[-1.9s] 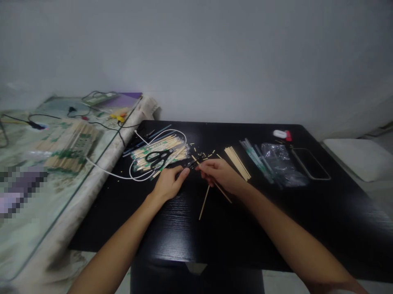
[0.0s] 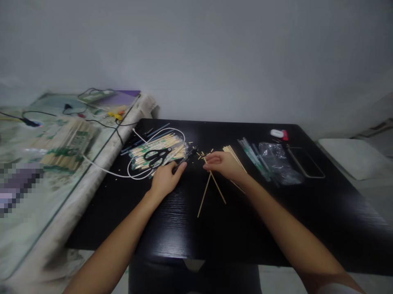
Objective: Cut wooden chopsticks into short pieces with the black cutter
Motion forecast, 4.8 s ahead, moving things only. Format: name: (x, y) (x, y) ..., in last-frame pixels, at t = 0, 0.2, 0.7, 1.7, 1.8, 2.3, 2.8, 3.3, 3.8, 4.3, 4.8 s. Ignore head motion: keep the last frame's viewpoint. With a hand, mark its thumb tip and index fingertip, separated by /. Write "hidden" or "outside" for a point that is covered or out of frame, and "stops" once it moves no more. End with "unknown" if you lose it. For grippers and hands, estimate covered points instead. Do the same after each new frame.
wooden chopstick: (216, 182) (212, 184) (212, 185) (214, 184) (214, 184) (215, 184) (215, 184) (216, 183) (229, 166) (227, 164) (228, 167)
left hand: (185, 163)/(178, 174) (186, 165)/(180, 166) (190, 169)/(182, 166) (190, 169)/(181, 171) (190, 169)/(182, 170) (190, 169)/(181, 171) (190, 170)/(182, 170) (189, 168)/(182, 174) (183, 162)/(179, 174) (186, 164)/(181, 175) (188, 165)/(182, 175)
right hand: (202, 168)/(204, 160) (198, 170)/(200, 163) (197, 169)/(198, 165) (196, 170)/(200, 166) (196, 170)/(200, 166) (196, 169)/(200, 166) (196, 169)/(200, 166) (198, 167)/(201, 163) (224, 147)/(224, 141) (223, 155)/(219, 155) (222, 160)/(221, 155)

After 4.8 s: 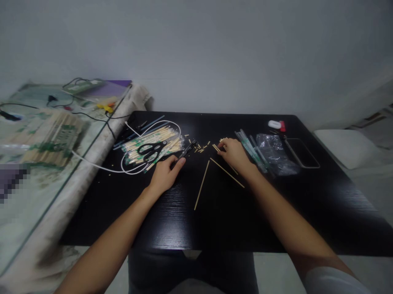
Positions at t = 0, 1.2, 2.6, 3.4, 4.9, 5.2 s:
black cutter: (184, 153) (186, 154) (183, 153) (170, 148) (186, 158) (186, 158)
wooden chopstick: (227, 173) (228, 172) (216, 161) (216, 161) hidden hidden
wooden chopstick: (202, 185) (202, 185) (191, 192) (203, 153) (191, 155) (189, 155)
left hand: (184, 159)/(178, 169) (185, 161)/(180, 168) (182, 159)/(178, 168) (165, 147)/(177, 160) (185, 165)/(184, 160) (185, 165)/(184, 159)
right hand: (219, 152)/(218, 148) (224, 168)/(224, 167) (196, 189)/(196, 189) (198, 156)/(198, 161) (193, 156)/(196, 158) (193, 156)/(196, 158)

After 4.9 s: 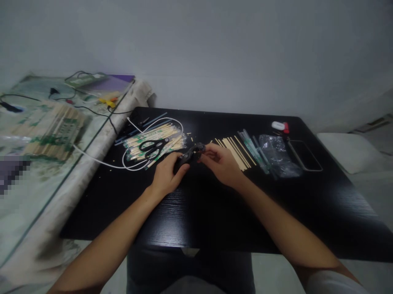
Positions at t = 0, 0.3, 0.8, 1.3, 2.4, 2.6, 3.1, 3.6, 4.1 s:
left hand: (187, 164)/(185, 158) (187, 164)/(186, 157) (188, 163)/(188, 158) (188, 163)/(188, 159) (189, 162)/(184, 166) (189, 163)/(186, 164) (188, 163)/(186, 163) (189, 161)/(185, 169) (190, 161)/(183, 175)
right hand: (196, 155)/(198, 156) (196, 154)/(198, 157) (196, 154)/(199, 157) (196, 154)/(199, 156) (198, 152)/(201, 158) (197, 153)/(201, 160) (198, 151)/(202, 164) (198, 151)/(200, 160) (197, 154)/(198, 161)

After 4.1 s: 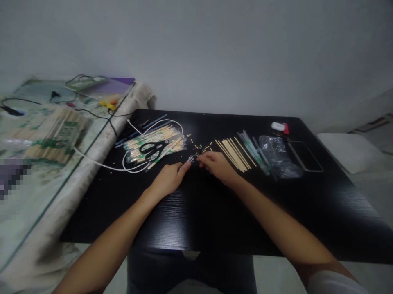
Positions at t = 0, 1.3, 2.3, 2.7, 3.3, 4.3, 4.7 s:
black cutter: (189, 161) (186, 170) (185, 153) (188, 156) (188, 157) (179, 158) (181, 159)
wooden chopstick: (200, 158) (214, 177) (215, 173) (215, 175) (216, 175) (224, 165) (232, 170)
left hand: (190, 163)/(183, 177) (184, 159)/(195, 183) (186, 160)/(180, 160) (188, 164)/(182, 155) (189, 164)/(182, 162) (176, 149)/(186, 167) (179, 149)/(187, 168)
right hand: (197, 156)/(198, 162) (196, 156)/(205, 158) (200, 153)/(203, 155) (198, 157)/(201, 159) (199, 157)/(201, 160) (211, 144)/(209, 140) (215, 154)/(218, 153)

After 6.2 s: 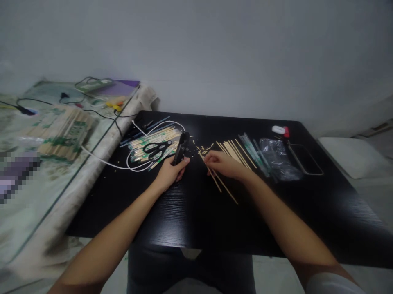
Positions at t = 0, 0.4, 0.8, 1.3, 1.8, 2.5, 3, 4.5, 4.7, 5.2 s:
black cutter: (181, 150) (179, 150) (173, 149) (179, 152) (177, 153) (179, 149) (178, 150) (181, 149) (182, 149) (175, 144)
wooden chopstick: (211, 173) (204, 182) (200, 181) (205, 150) (194, 161) (194, 166) stops
wooden chopstick: (220, 180) (220, 182) (208, 185) (212, 147) (194, 156) (195, 162) (192, 163) stops
left hand: (191, 158)/(188, 161) (192, 160)/(187, 162) (189, 158)/(183, 160) (192, 159)/(189, 164) (193, 162)/(190, 157) (195, 160)/(191, 155) (193, 161)/(190, 158) (192, 159)/(189, 158) (193, 159)/(190, 158) (174, 157)/(175, 148)
right hand: (209, 165)/(206, 163) (195, 173)/(193, 173) (188, 177)/(185, 168) (197, 160)/(192, 159) (191, 171)/(189, 170) (190, 171)/(190, 173) (189, 173)/(191, 176) (187, 172)/(186, 172) (188, 165)/(185, 163) (188, 163)/(184, 166)

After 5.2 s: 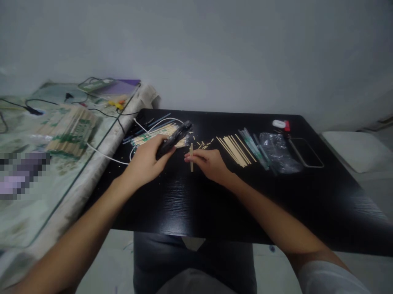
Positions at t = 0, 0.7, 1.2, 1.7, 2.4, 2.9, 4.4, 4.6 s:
black cutter: (175, 139) (182, 148) (182, 149) (182, 149) (173, 134) (190, 151) (185, 152) (186, 151)
wooden chopstick: (192, 159) (192, 159) (192, 160) (192, 160) (226, 166) (226, 167) hidden hidden
wooden chopstick: (192, 156) (192, 156) (192, 157) (192, 158) (200, 144) (213, 161) (210, 162) (210, 163)
left hand: (174, 151)/(175, 142) (165, 154)/(178, 138) (160, 153)/(172, 143) (160, 153)/(172, 142) (178, 138)/(175, 139) (192, 154)/(183, 165) (188, 155)/(183, 163) (189, 153)/(182, 165)
right hand: (188, 157)/(185, 160) (187, 158)/(185, 160) (187, 159)/(185, 161) (188, 159)/(186, 161) (216, 161)/(219, 163) (213, 156)/(212, 155) (197, 149)/(198, 156) (196, 148)/(197, 154)

